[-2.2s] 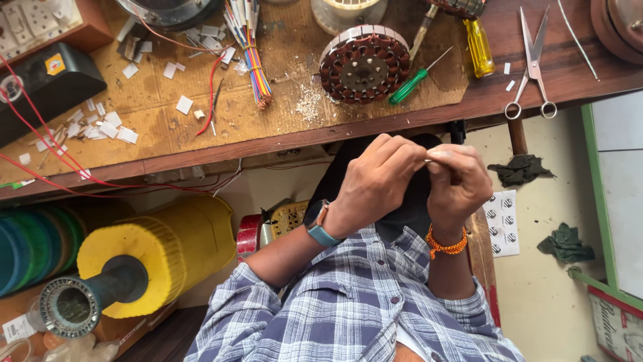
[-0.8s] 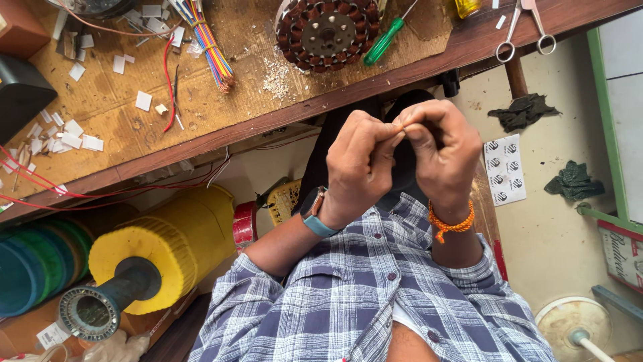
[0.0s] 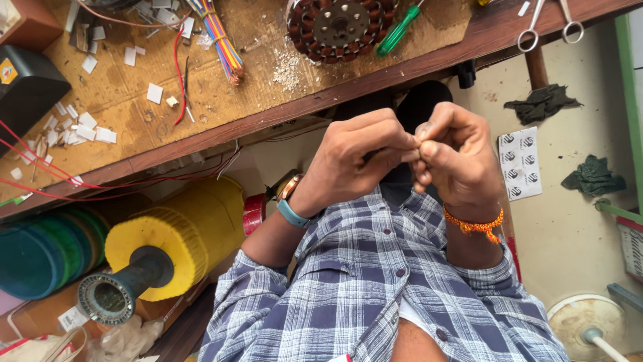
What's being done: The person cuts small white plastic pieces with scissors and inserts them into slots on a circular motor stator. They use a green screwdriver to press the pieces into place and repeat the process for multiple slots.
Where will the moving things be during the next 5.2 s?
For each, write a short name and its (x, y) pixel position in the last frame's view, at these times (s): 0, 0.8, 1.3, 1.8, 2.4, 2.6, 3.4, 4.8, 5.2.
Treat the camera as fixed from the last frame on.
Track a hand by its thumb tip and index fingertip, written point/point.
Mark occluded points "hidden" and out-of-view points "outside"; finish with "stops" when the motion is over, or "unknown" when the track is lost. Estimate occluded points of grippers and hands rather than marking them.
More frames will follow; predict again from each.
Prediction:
circular motor stator with copper windings: (341, 22) (358, 11) (355, 52) (356, 50) (355, 55) (356, 57) (362, 57) (351, 61) (362, 55)
small white plastic piece: (418, 147) (443, 62) (385, 50) (377, 51) (370, 60) (379, 63) (388, 63) (378, 59) (376, 58)
left hand: (407, 154)/(408, 146) (362, 22)/outside (365, 68)/(350, 33) (367, 67)/(363, 16) (372, 71)/(363, 27) (370, 72)/(366, 31) (368, 73)/(367, 29) (366, 68)/(361, 36) (370, 64)/(366, 30)
right hand: (428, 143)/(430, 145) (444, 54)/(455, 49) (388, 44)/(391, 41) (380, 49)/(387, 40) (379, 62)/(380, 58) (383, 55)/(390, 53) (395, 57)/(398, 56) (386, 57)/(390, 49) (385, 58)/(388, 49)

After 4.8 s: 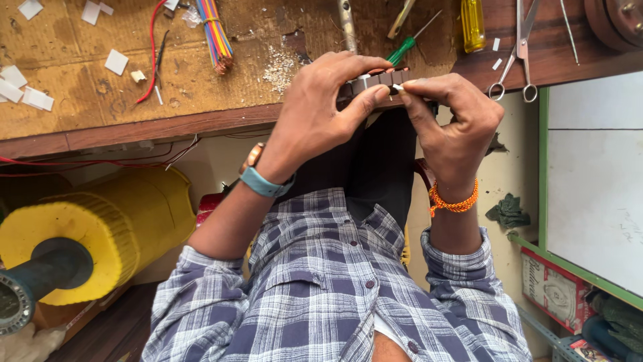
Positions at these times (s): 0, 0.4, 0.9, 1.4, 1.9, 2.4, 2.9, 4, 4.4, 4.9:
circular motor stator with copper windings: (374, 84) (383, 81) (395, 72) (392, 65) (385, 57) (384, 62) (358, 107) (363, 114) (359, 88) (348, 60)
small white plastic piece: (397, 87) (395, 86) (401, 79) (398, 74) (388, 65) (384, 68) (368, 114) hidden hidden hidden
left hand: (384, 94)/(384, 62) (387, 90)/(389, 57) (393, 86)/(389, 53) (395, 81)/(379, 57) (385, 77)/(367, 53) (384, 80)/(367, 53) (372, 130)/(363, 79) (374, 127)/(358, 99) (362, 103)/(352, 60) (343, 76)/(327, 46)
right hand: (404, 87)/(411, 81) (403, 88)/(409, 80) (406, 86)/(412, 78) (406, 84)/(403, 74) (395, 73)/(397, 64) (390, 67)/(393, 61) (360, 118)/(377, 81) (369, 121)/(382, 98) (360, 104)/(389, 60) (368, 71)/(370, 29)

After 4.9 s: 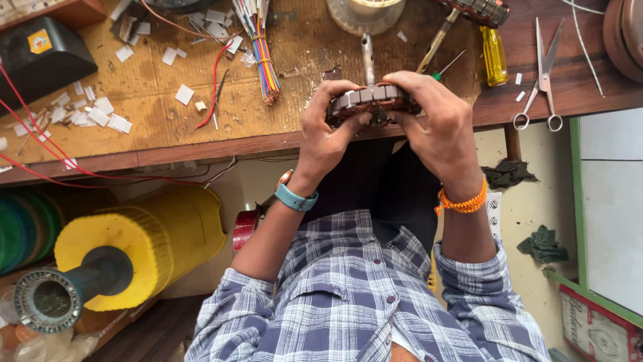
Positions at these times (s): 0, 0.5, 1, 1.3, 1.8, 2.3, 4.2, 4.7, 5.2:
circular motor stator with copper windings: (374, 103) (385, 112) (391, 112) (398, 116) (380, 110) (379, 104) (380, 109) stops
steel scissors: (544, 81) (544, 81) (544, 81) (544, 81) (544, 81) (544, 81) hidden (467, 163) (438, 178)
small white plastic piece: hidden hidden hidden hidden hidden hidden (178, 162) (350, 176) (390, 195)
left hand: (369, 115)/(356, 91) (390, 126)/(391, 90) (397, 126)/(397, 84) (398, 131)/(403, 94) (384, 118)/(391, 82) (381, 115)/(382, 87) (186, 177)/(170, 163) (346, 181)/(342, 172) (391, 200)/(384, 192)
right hand: (391, 111)/(392, 79) (393, 120)/(404, 106) (412, 117)/(409, 114) (417, 117)/(412, 123) (399, 101)/(404, 109) (385, 101)/(399, 108) (510, 162)/(502, 157) (417, 200)/(422, 171) (396, 197)/(406, 188)

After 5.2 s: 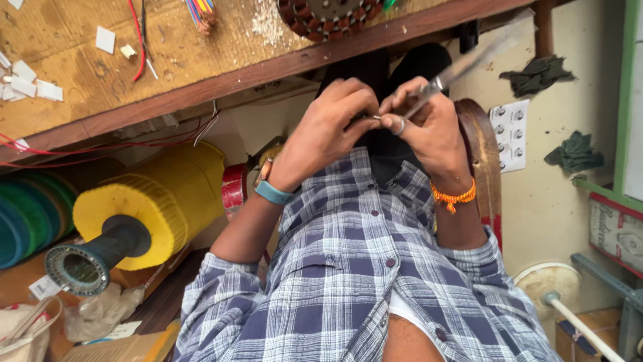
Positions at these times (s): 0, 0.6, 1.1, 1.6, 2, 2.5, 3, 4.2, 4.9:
steel scissors: (437, 84) (459, 105) (476, 82) (393, 114) (396, 116) (498, 84) (462, 95) (385, 123) (384, 113)
small white plastic piece: (377, 118) (396, 113) (394, 86) (378, 76) (376, 74) (390, 105) (396, 127) (374, 85) (369, 77)
left hand: (377, 124)/(368, 114) (388, 118)/(387, 111) (389, 90)/(393, 78) (376, 64)/(378, 64) (371, 58)/(372, 61) (391, 115)/(393, 47) (394, 128)/(393, 101) (370, 75)/(371, 72) (365, 65)/(366, 63)
right hand: (384, 119)/(397, 104) (383, 118)/(411, 103) (403, 129)/(410, 96) (391, 185)/(374, 145) (400, 178)/(390, 159) (412, 123)/(426, 85) (401, 133)/(417, 108) (382, 194)/(365, 150) (385, 181)/(379, 157)

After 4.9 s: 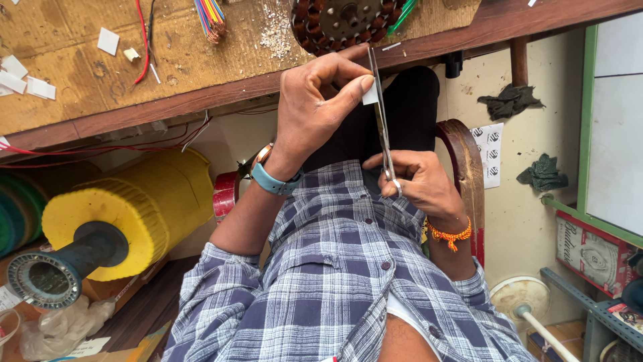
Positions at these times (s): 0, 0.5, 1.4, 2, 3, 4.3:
steel scissors: (383, 126) (498, 126) (405, 132) (400, 130) hidden outside
small white plastic piece: (370, 92) (407, 104) (394, 80) (397, 88) (369, 113) (385, 107)
left hand: (366, 80)/(366, 78) (394, 102)/(397, 100) (385, 85)/(393, 63) (386, 83)/(391, 76) (358, 109)/(364, 106) (378, 111)/(382, 107)
right hand: (381, 191)/(373, 169) (415, 111)/(442, 90) (379, 199)/(373, 156) (383, 193)/(380, 169) unknown

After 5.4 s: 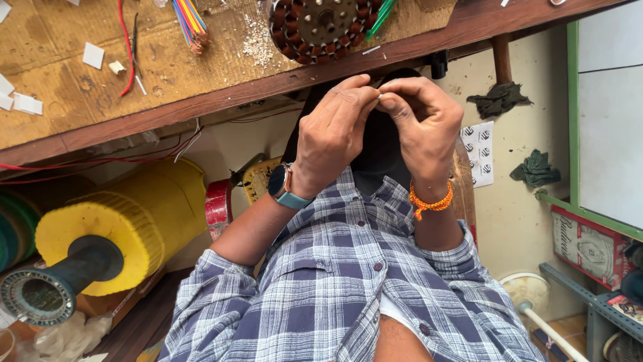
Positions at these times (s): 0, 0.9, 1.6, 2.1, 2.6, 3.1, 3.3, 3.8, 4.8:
circular motor stator with copper windings: (323, 22) (323, 22) (323, 22) (323, 22) (323, 22) (323, 22) (323, 22) (323, 22) outside
small white plastic piece: (379, 96) hidden (372, 92) (361, 94) (350, 70) (382, 74) (388, 93) (406, 131) outside
left hand: (373, 100)/(372, 91) (382, 93)/(381, 80) (366, 98)/(366, 91) (352, 97)/(344, 97) (341, 74)/(340, 68) (367, 91)/(367, 73) (381, 115)/(388, 88) (407, 147)/(411, 129) (340, 8)/outside
right hand: (383, 95)/(387, 88) (396, 77)/(407, 65) (376, 97)/(384, 90) (366, 89)/(370, 74) (355, 70)/(350, 60) (386, 73)/(382, 59) (391, 85)/(400, 72) (421, 117)/(418, 111) outside

